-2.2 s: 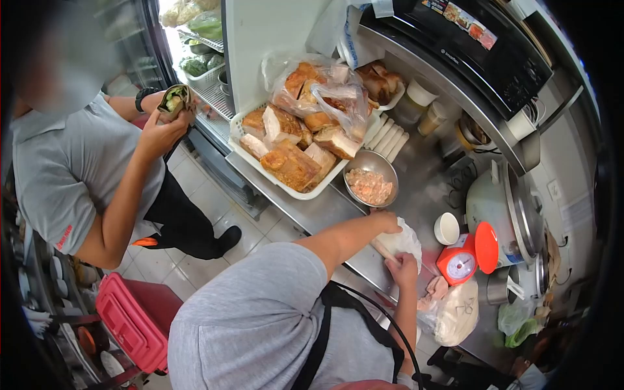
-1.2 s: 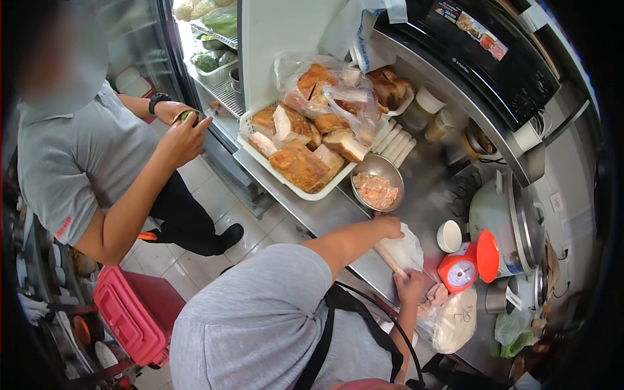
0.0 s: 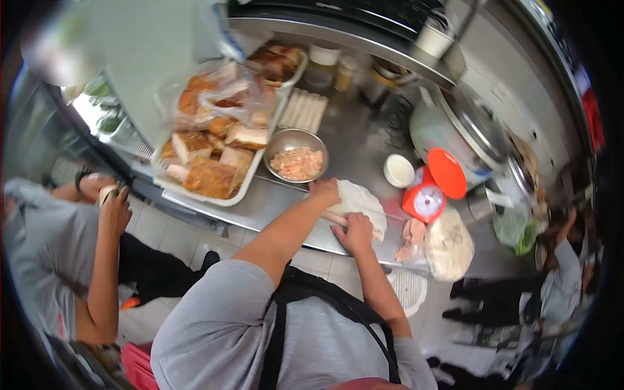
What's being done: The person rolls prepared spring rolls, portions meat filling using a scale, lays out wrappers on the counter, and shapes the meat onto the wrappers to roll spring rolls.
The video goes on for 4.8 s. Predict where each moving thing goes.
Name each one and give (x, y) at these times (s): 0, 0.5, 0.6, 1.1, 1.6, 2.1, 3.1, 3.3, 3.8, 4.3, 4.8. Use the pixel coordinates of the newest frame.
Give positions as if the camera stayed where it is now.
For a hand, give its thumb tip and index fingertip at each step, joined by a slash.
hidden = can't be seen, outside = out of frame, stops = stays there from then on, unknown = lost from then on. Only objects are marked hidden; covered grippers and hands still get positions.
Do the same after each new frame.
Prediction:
spring roll in white wrapper: (338, 216) (335, 213) (335, 216) (334, 208) (345, 216) (345, 216) (345, 216) (342, 218) (332, 210) (349, 218) (353, 217)
left hand: (340, 203)/(332, 186) (333, 204)/(322, 188) (329, 210)/(319, 192) (206, 268)/(229, 230) (111, 245)/(126, 209) (110, 248)/(124, 216) (326, 239)/(334, 214) (335, 216)/(335, 198) (328, 197)/(328, 185) (329, 197)/(330, 177) (326, 201)/(331, 180)
right hand: (335, 229)/(346, 218) (331, 226)/(339, 214) (321, 225)/(329, 211) (327, 224)/(337, 210) (356, 268)/(372, 266) (348, 260)/(366, 255) (381, 230)/(389, 220) (343, 228)/(346, 216) (320, 224)/(324, 207) (311, 217)/(315, 201) (304, 216)/(311, 197)

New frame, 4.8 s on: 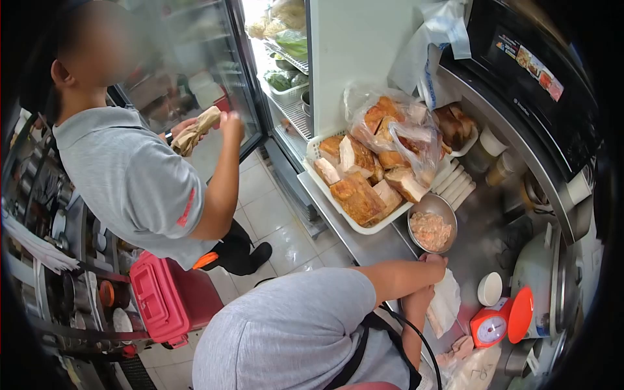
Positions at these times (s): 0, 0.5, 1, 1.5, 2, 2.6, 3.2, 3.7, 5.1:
spring roll in white wrapper: (432, 304) (428, 299) (418, 301) (420, 307) (419, 304) (418, 300) (420, 302) (416, 306) (426, 305)
left hand: (423, 277)/(438, 262) (420, 276)/(437, 259) (439, 280)/(443, 268) (436, 296)/(451, 278) (437, 296)/(451, 279) (438, 297)/(452, 277) (409, 290)/(419, 286) (405, 292)/(411, 287) (417, 289)/(421, 285)
right hand: (404, 280)/(419, 269) (412, 296)/(423, 291) (418, 313)/(429, 307) (424, 325)/(435, 323) (423, 323)/(434, 322) (420, 311)/(431, 310) (411, 296)/(422, 294) (426, 329)/(432, 325) (438, 329)/(446, 325)

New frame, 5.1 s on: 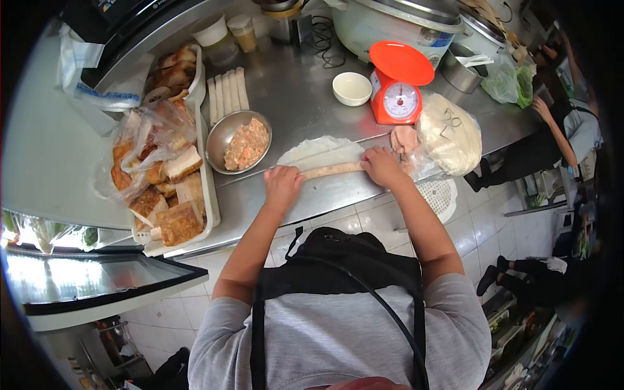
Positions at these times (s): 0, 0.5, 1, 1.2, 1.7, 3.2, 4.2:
spring roll in white wrapper: (331, 170) (328, 167) (328, 185) (330, 191) (328, 184) (321, 186) (320, 186)
left hand: (302, 180)/(298, 175) (318, 176)/(316, 166) (320, 193)/(317, 185) (316, 198)/(312, 192) (324, 191)/(323, 181) (335, 192)/(335, 182) (334, 190)/(333, 180)
right hand: (364, 167)/(363, 156) (341, 171)/(340, 158) (344, 190)/(338, 179) (352, 193)/(347, 183) (341, 190)/(337, 179) (352, 98)/(351, 88) (378, 169)/(358, 176)

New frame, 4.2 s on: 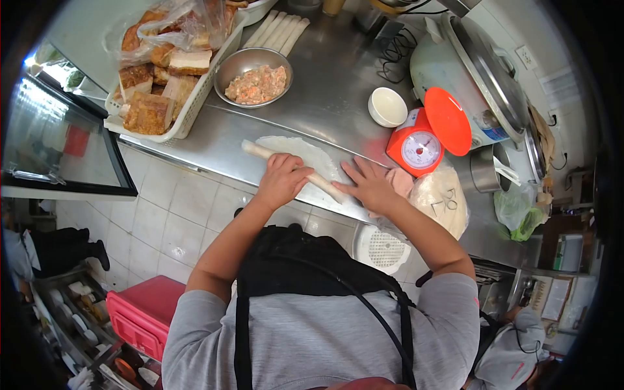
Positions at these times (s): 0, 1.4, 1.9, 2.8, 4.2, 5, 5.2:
spring roll in white wrapper: (295, 169) (291, 167) (288, 166) (284, 166) (291, 168) (309, 173) (311, 170)
left hand: (306, 181)/(311, 172) (275, 167)/(273, 152) (272, 159)/(260, 144) (272, 161)/(256, 146) (265, 154)/(253, 146) (281, 166)/(289, 151) (282, 159)/(286, 150)
right hand: (357, 191)/(336, 185) (322, 148)/(297, 142) (376, 120)/(372, 102) (283, 150)/(265, 146) (324, 158)/(303, 154) (332, 195)/(334, 186) (336, 187)/(340, 181)

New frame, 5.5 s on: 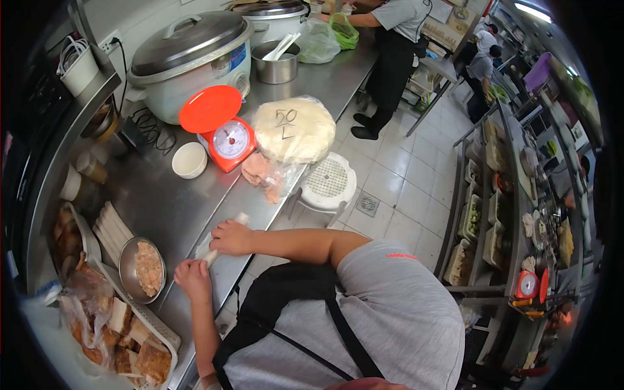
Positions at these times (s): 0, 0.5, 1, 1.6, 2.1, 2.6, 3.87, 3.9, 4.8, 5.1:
spring roll in white wrapper: (212, 255) (207, 247) (202, 242) (209, 249) (217, 264) (184, 236) (169, 248) (169, 250) (163, 289) (154, 298)
left hand: (204, 264)/(198, 261) (205, 253)/(198, 247) (199, 248)/(193, 241) (209, 255)/(203, 249) (208, 279)/(209, 275) (176, 223)/(174, 224) (170, 244)/(161, 239) (171, 245)/(161, 241) (170, 277)/(168, 277) (159, 286)/(154, 281)
right hand: (220, 255)/(216, 250) (213, 250)/(207, 245) (209, 249)/(202, 239) (215, 254)/(210, 244) (225, 269)/(219, 258) (215, 250)/(200, 234) (169, 244)/(164, 240) (169, 246)/(165, 241) (185, 302)/(160, 292) (181, 316)/(151, 300)

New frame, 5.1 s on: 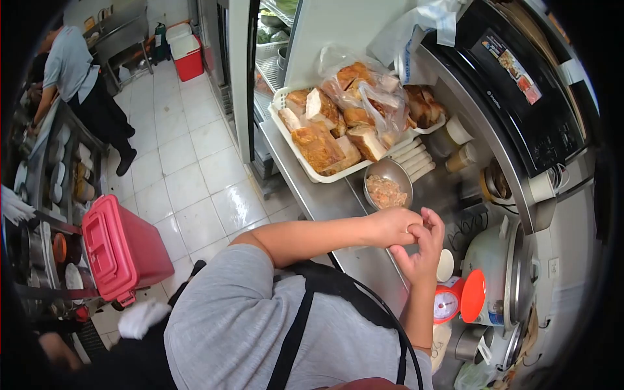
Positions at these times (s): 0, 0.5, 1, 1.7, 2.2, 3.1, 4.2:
spring roll in white wrapper: (408, 229) (369, 186) (408, 231) (411, 248) (408, 252) (405, 259) (399, 257)
left hand: (415, 242)/(415, 234) (358, 117)/(368, 142) (397, 240)/(412, 241) (414, 260)/(416, 258) (406, 264)/(411, 261) (407, 269)/(408, 263) (427, 231)/(426, 242)
right hand: (387, 247)/(410, 228) (365, 243)/(367, 230) (429, 233)/(436, 215) (418, 264)/(429, 248) (416, 260)/(421, 254) (413, 265)/(416, 258) (388, 266)/(403, 248)

